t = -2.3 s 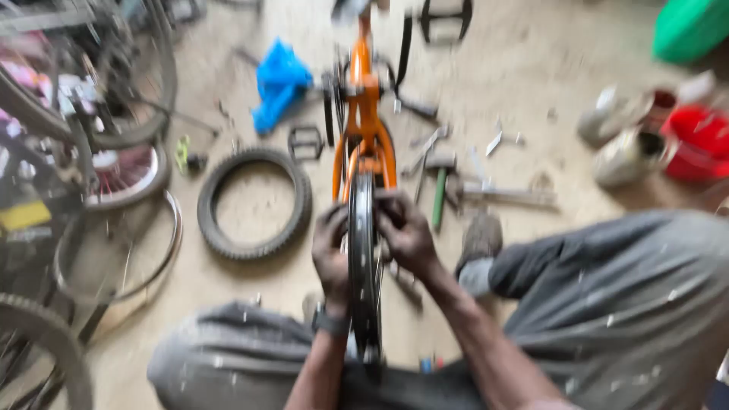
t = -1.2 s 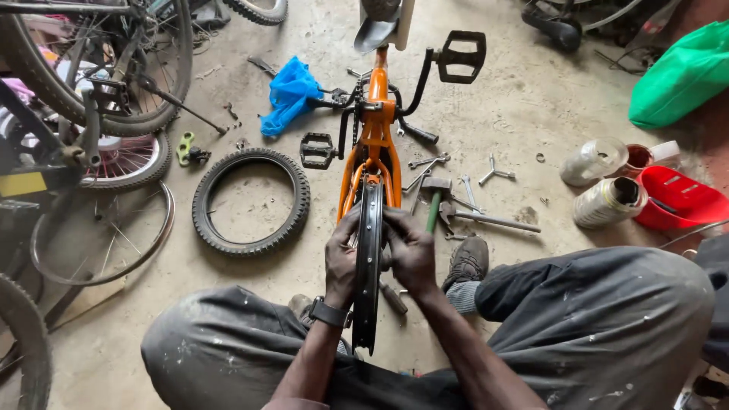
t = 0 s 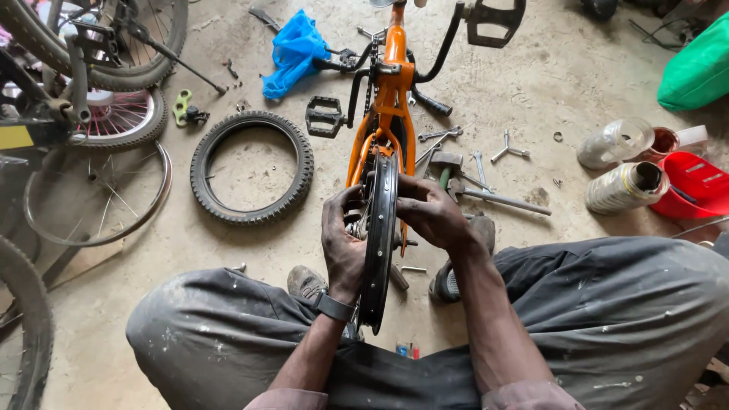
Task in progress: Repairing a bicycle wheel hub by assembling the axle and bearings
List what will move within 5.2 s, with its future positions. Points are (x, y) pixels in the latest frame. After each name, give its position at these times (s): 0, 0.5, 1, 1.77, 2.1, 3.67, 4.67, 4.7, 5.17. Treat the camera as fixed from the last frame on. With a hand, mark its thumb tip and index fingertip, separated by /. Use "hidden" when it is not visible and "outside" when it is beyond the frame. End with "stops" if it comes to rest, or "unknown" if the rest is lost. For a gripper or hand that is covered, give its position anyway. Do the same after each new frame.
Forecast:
left hand: (387, 212)/(359, 184) (386, 212)/(351, 180) (390, 206)/(366, 179) (386, 176)/(382, 166) (381, 169)/(380, 163) (383, 177)/(384, 163) (371, 170)/(370, 159) (372, 171)/(370, 159) (372, 173)/(373, 164)
right hand: (392, 205)/(379, 181) (384, 198)/(393, 193) (385, 189)/(393, 191) (450, 155)/(455, 165) stops

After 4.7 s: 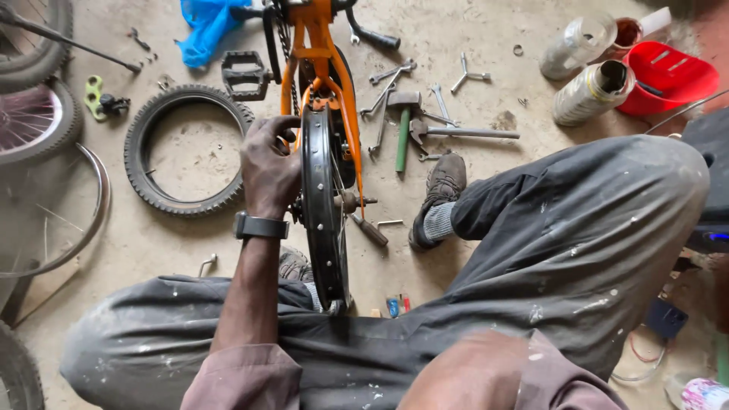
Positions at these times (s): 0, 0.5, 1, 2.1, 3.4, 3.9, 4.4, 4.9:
black spoked wheel rim: (323, 207) (324, 203) (325, 197) (330, 189) (331, 192) (340, 190) (337, 188) (333, 185)
small round metal spoke wrench: (379, 117) (376, 121) (378, 128) (369, 124) (364, 122) (351, 138) (351, 137) (350, 125)
left hand: (306, 135)/(300, 122) (309, 138)/(307, 127) (318, 135)/(313, 128) (323, 140)/(319, 129) (316, 171)/(319, 160) (325, 221)/(332, 208) (318, 157)/(317, 132) (320, 160)/(322, 134)

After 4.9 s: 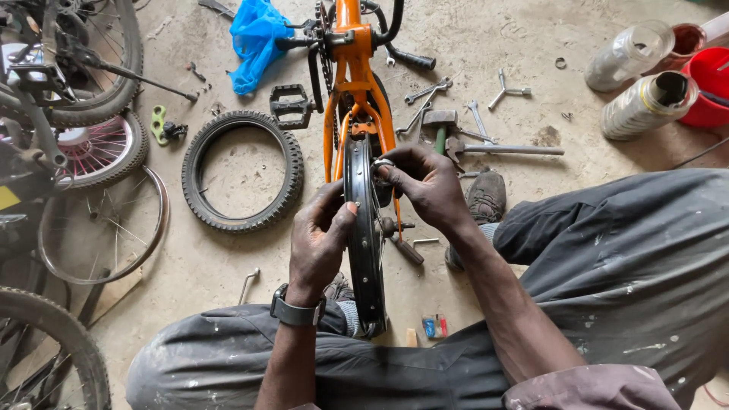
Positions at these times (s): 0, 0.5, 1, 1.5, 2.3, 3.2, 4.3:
left hand: (352, 208)/(354, 180) (346, 202)/(351, 180) (350, 194)/(353, 165) (343, 196)/(351, 168) (338, 193)/(346, 189) (339, 192)/(347, 194) (334, 187)/(337, 202)
right hand: (378, 171)/(380, 161) (381, 165)/(380, 156) (382, 163)/(378, 151) (384, 162)/(378, 150) (380, 174)/(375, 161) (365, 184)/(366, 166) (369, 178)/(364, 164)

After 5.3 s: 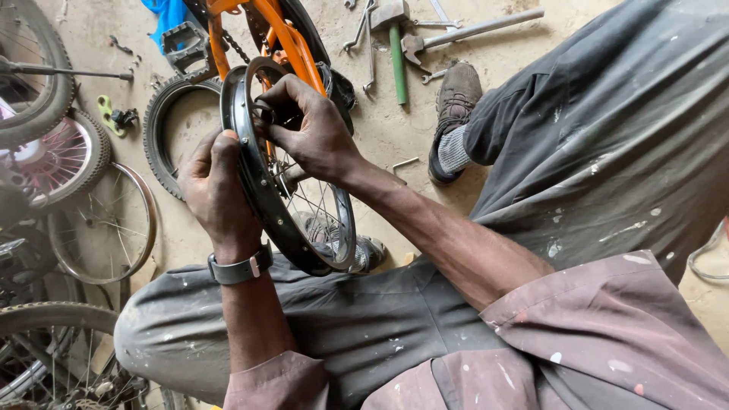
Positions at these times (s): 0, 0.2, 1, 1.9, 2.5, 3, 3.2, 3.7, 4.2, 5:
black spoked wheel rim: (288, 169) (289, 168) (281, 169) (277, 173) (282, 181) (288, 177) (287, 187) (295, 153) (304, 196) (288, 203)
small round metal spoke wrench: (262, 115) (264, 114) (254, 114) hidden hidden hidden hidden hidden (322, 143) (369, 91)
left hand: (225, 138)/(240, 128) (232, 136)/(242, 130) (227, 136)/(242, 147) (220, 133)/(243, 142) (234, 138)/(244, 121) (235, 138)/(236, 122) (234, 135)/(247, 122) (268, 143)/(262, 123) (291, 220)/(278, 178) (260, 218)/(249, 172)
right hand: (257, 127)/(265, 111) (258, 125)/(262, 105) (254, 123)/(249, 109) (252, 136)/(239, 126) (254, 128)/(244, 104) (270, 97)/(264, 107) (273, 119)/(261, 117) (291, 116)/(279, 114) (319, 144)/(298, 138) (361, 82)/(353, 74)

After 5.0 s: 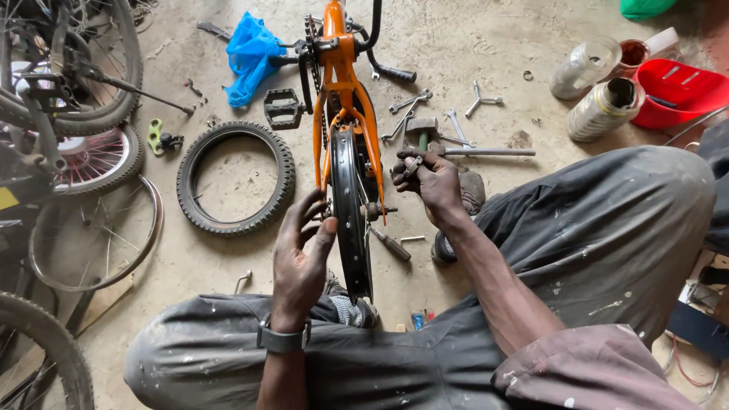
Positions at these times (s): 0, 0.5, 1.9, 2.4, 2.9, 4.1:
left hand: (334, 221)/(324, 190) (290, 234)/(332, 252) (311, 133)/(323, 138) (316, 141)/(319, 146) (321, 144)/(322, 146) (336, 168)/(332, 172)

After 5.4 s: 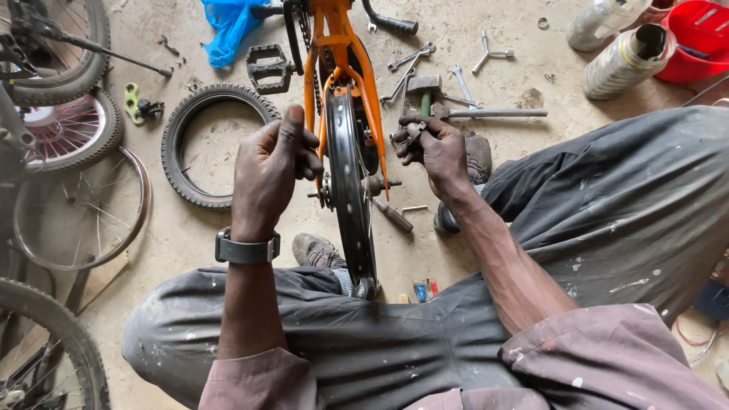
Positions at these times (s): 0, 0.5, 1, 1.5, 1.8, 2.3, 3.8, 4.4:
left hand: (298, 112)/(316, 143) (316, 113)/(319, 121) (340, 135)/(331, 124) (337, 134)/(341, 137) (340, 169)/(338, 189) (349, 228)/(327, 253) (334, 118)/(328, 166) (313, 83)/(320, 113)

